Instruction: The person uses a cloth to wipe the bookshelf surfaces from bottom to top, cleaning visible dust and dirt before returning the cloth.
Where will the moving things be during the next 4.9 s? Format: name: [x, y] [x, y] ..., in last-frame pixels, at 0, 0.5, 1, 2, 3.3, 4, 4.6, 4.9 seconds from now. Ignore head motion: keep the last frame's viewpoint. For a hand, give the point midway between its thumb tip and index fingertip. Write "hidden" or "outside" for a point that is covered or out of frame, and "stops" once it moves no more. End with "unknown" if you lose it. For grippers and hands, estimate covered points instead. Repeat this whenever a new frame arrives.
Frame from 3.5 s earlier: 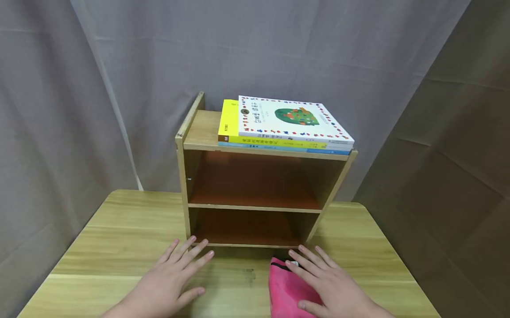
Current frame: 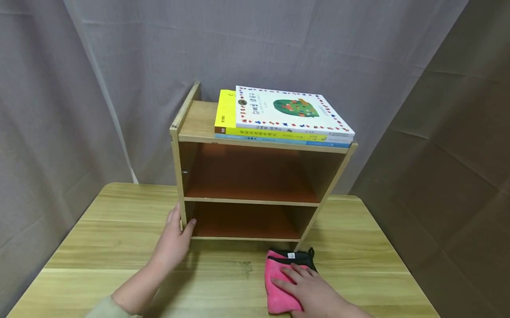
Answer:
pink cloth with black trim: [288, 281] [288, 278] [289, 277] [287, 274] [269, 271] [273, 264] [276, 261] [276, 261]
right hand: [288, 293] [285, 289] [287, 289] [291, 288] [278, 283] [282, 271] stops

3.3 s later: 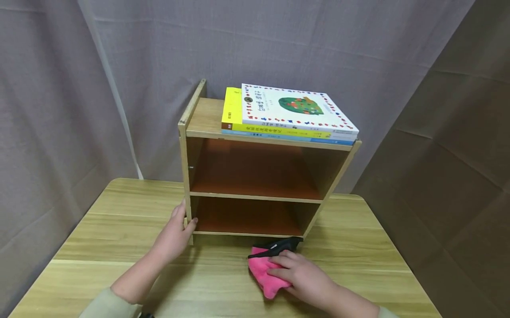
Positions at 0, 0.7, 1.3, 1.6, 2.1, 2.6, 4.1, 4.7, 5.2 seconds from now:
pink cloth with black trim: [272, 266] [275, 260] [279, 257] [278, 257] [279, 255] [275, 253] [262, 248] [251, 247] [240, 245]
right hand: [280, 278] [284, 267] [286, 263] [286, 263] [284, 264] [278, 260] [265, 246] [253, 244] [240, 241]

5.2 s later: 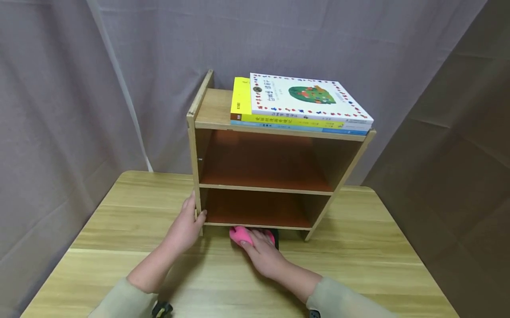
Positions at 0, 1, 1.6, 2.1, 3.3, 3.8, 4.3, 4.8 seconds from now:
pink cloth with black trim: [249, 237] [227, 234] [220, 235] [219, 237] [213, 240] [215, 242] stops
right hand: [249, 232] [228, 230] [219, 230] [217, 234] [217, 244] [219, 246] [221, 247] [226, 242]

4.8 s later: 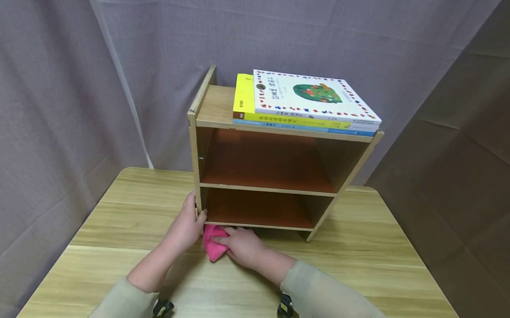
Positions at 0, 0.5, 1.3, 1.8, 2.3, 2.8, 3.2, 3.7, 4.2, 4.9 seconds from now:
pink cloth with black trim: [217, 242] [225, 246] [252, 252] [276, 251] [299, 252] [324, 255] [338, 257] [341, 250] [334, 242] [325, 242]
right hand: [226, 241] [235, 247] [266, 257] [288, 256] [310, 257] [336, 260] [350, 262] [351, 254] [347, 241] [333, 241]

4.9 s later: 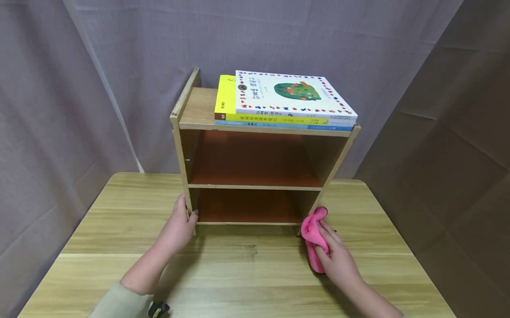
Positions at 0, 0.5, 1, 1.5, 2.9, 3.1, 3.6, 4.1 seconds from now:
left hand: [202, 200] [203, 200] [202, 200] [202, 199] [203, 199] [202, 195] [191, 171] [197, 162]
right hand: [323, 234] [321, 235] [320, 236] [318, 238] [307, 242] [307, 243] [312, 241] [320, 236]

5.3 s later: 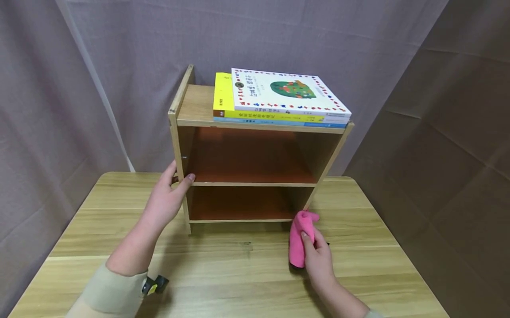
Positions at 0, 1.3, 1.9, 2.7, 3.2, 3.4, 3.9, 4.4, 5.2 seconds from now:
pink cloth with black trim: [301, 236] [284, 223] [280, 223] [281, 220] [277, 219] [274, 219] [268, 219] [261, 218] [248, 218]
right hand: [311, 226] [279, 235] [276, 238] [278, 233] [273, 233] [270, 233] [264, 233] [257, 232] [242, 232]

